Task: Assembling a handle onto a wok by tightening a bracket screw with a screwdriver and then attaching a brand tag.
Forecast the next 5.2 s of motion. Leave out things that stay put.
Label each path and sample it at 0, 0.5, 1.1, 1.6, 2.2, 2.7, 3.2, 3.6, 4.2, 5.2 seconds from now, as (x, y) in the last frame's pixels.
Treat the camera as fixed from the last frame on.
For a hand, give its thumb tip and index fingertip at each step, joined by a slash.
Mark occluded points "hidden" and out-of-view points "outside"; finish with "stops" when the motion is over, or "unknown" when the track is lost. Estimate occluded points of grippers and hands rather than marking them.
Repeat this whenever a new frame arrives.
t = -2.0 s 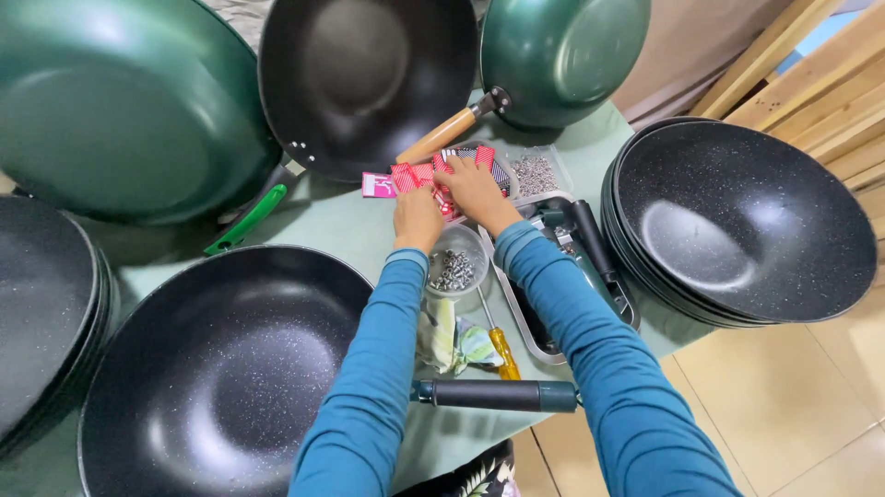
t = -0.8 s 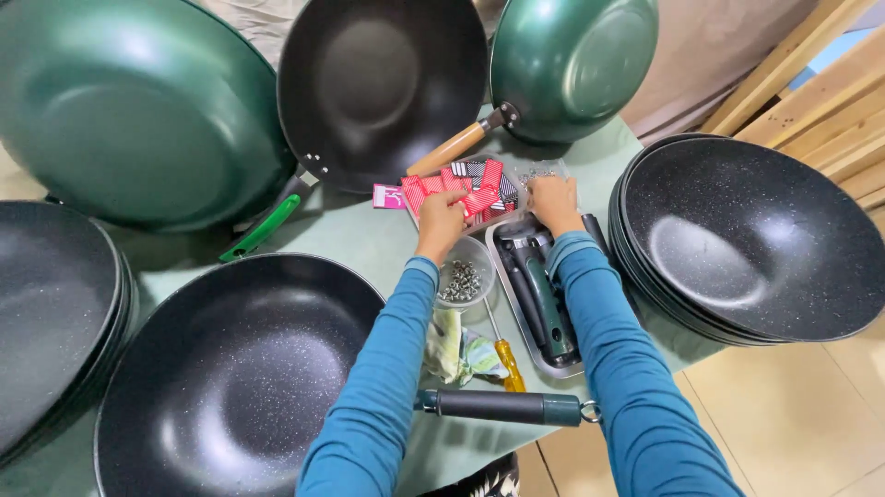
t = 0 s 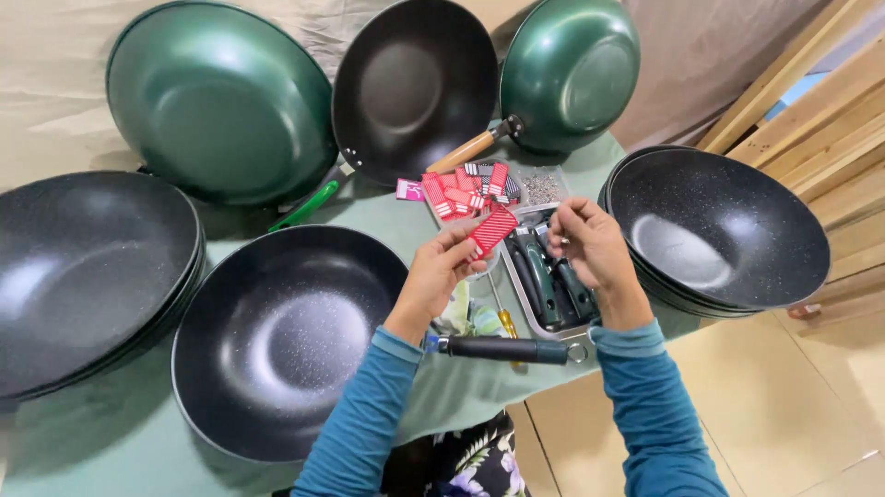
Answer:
red striped brand tag: (492, 231) (456, 385) (447, 413) (437, 440) (436, 448) (440, 435) (492, 424) (544, 411) hidden (552, 388)
small metal ball chain: (560, 237) hidden hidden hidden hidden hidden (505, 398) (561, 392) (565, 366) hidden
left hand: (475, 239)/(482, 225) (446, 390)/(450, 364) (445, 424)/(442, 421) (428, 424)/(432, 403) (434, 429)/(434, 404) (437, 425)/(441, 410) (489, 393)/(491, 389) (542, 382)/(538, 388) (547, 375)/(540, 382) (553, 372)/(545, 377)
right hand: (561, 208)/(560, 210) (470, 377)/(462, 354) (455, 419)/(451, 415) (453, 418)/(442, 402) (444, 421)/(450, 382) (447, 423)/(453, 384) (515, 404)/(513, 392) (575, 393)/(574, 392) (580, 350)/(579, 334) (571, 365)/(602, 336)

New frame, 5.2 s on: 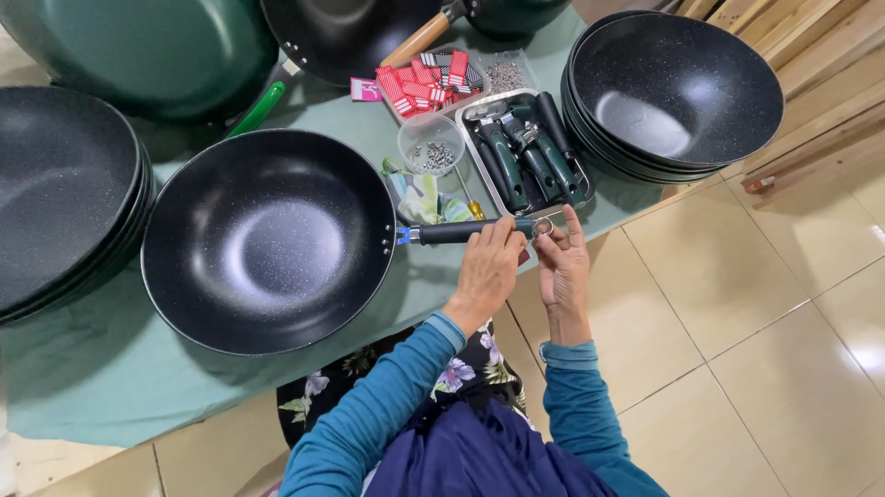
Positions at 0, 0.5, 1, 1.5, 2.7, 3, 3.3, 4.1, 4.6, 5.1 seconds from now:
left hand: (523, 242)/(516, 248) (522, 240)/(515, 246) (525, 235)/(517, 240) (534, 240)/(534, 241) (537, 232)/(551, 214) (534, 234)/(548, 207) (533, 232)/(538, 202) (538, 233)/(534, 233) stops
right hand: (541, 239)/(568, 209) (539, 236)/(542, 225) (551, 229)/(550, 228) (550, 230)/(550, 230) (541, 237)/(557, 217) (543, 234)/(547, 223) (540, 236)/(543, 229) (547, 229)/(550, 226) (547, 232)/(549, 228) (552, 231)/(556, 219)

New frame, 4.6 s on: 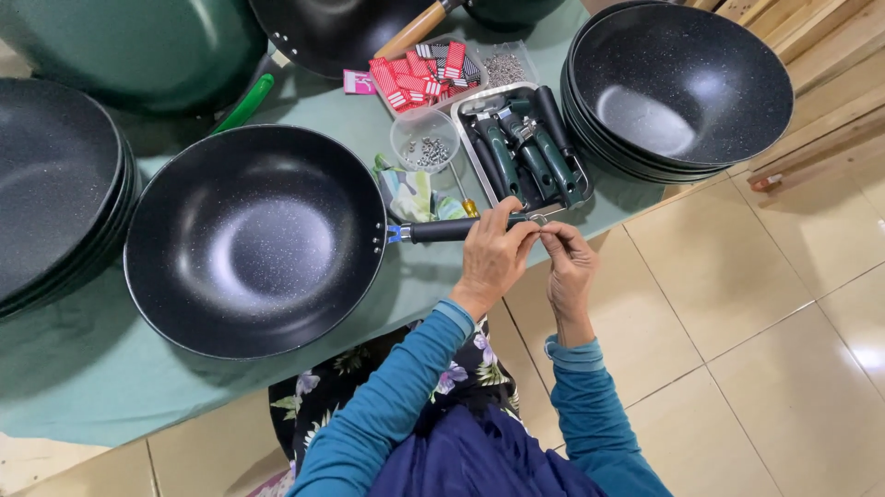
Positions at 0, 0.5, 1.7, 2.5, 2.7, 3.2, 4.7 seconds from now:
left hand: (537, 229)/(531, 230) (531, 230)/(527, 229) (533, 224)/(528, 224) (530, 227)/(525, 225) (526, 224)/(522, 224) (531, 228)/(526, 228) (525, 257)/(527, 254)
right hand: (543, 232)/(545, 229) (549, 232)/(552, 220) (541, 229)/(574, 200) (534, 229)/(536, 222) (535, 229)/(537, 223) (537, 229)/(541, 225) (528, 257)/(532, 247)

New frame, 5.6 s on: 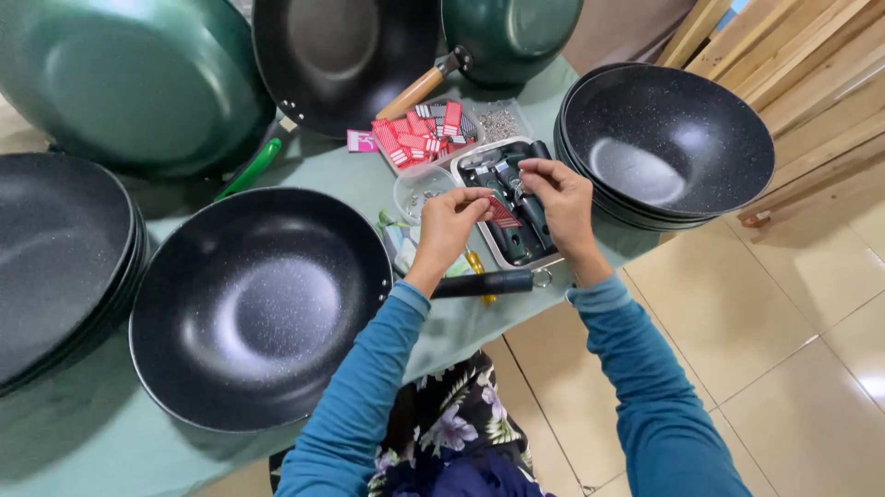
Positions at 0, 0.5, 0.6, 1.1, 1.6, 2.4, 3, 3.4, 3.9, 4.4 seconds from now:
red striped brand tag: (501, 213) (483, 157) (479, 156) (472, 159) (472, 160) (480, 196) (462, 310) (446, 338) (444, 344) (454, 343)
small metal ball chain: hidden hidden hidden hidden (493, 127) (511, 147) hidden hidden hidden hidden
left hand: (485, 201)/(491, 191) (472, 145)/(474, 140) (468, 144)/(470, 140) (461, 149)/(462, 144) (462, 150)/(464, 145) (456, 182)/(460, 176) (445, 285)/(440, 274) (433, 318)/(435, 302) (433, 327)/(436, 312) (450, 325)/(451, 318)
right hand: (523, 176)/(522, 164) (523, 100)/(517, 96) (513, 117)/(510, 117) (491, 144)/(492, 142) (492, 128)/(493, 131) (516, 129)/(510, 134) (470, 251)/(469, 258) (443, 302)/(438, 305) (449, 311)/(446, 319) (465, 308)/(462, 317)

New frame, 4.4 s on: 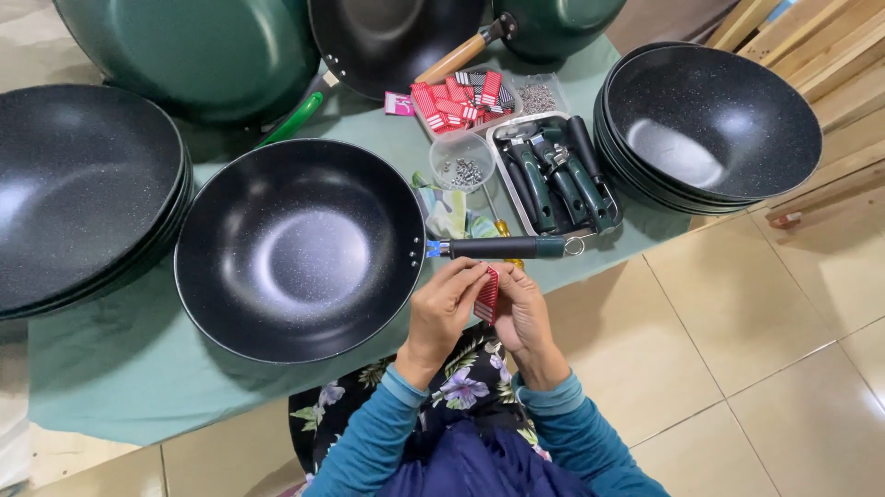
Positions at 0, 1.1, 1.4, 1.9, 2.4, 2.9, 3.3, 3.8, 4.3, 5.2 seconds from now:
red striped brand tag: (487, 295) hidden hidden hidden hidden hidden hidden hidden hidden (512, 263)
left hand: (488, 275)/(490, 267) (529, 281)/(529, 282) (542, 285)/(539, 286) (539, 284)/(534, 284) (545, 274)/(542, 274) (545, 272)/(543, 273) (545, 272)/(544, 270) (559, 257)/(554, 255) (565, 254)/(566, 250) (573, 250)/(586, 240)
right hand: (497, 266)/(494, 275) (571, 271)/(567, 268) (573, 255)/(577, 245) (581, 255)/(591, 236) (567, 254)/(604, 231) (568, 254)/(570, 246) (569, 253)/(567, 248) (575, 247)/(576, 243) (573, 253)/(578, 238) (583, 251)/(598, 231)

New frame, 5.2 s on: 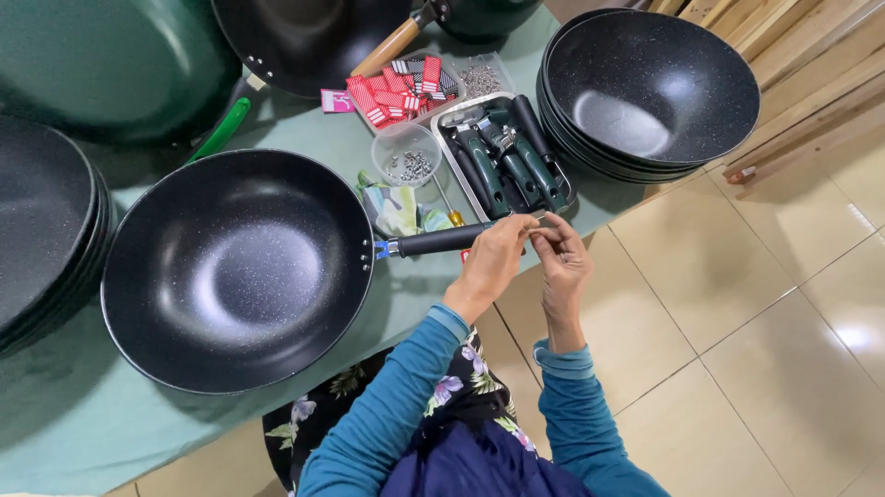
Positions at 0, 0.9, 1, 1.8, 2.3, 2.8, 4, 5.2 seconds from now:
red striped brand tag: (466, 255) (495, 279) hidden hidden hidden hidden hidden (514, 256)
left hand: (525, 235)/(537, 224) (519, 236)/(531, 187) (518, 236)/(528, 185) (523, 233)/(523, 229) (521, 228)/(516, 226) stops
right hand: (534, 235)/(547, 213) (525, 233)/(573, 206) (524, 234)/(567, 207) (533, 229)/(572, 198) (528, 232)/(535, 220) (528, 231)/(533, 217) (523, 229)/(538, 211) (528, 227)/(547, 208)

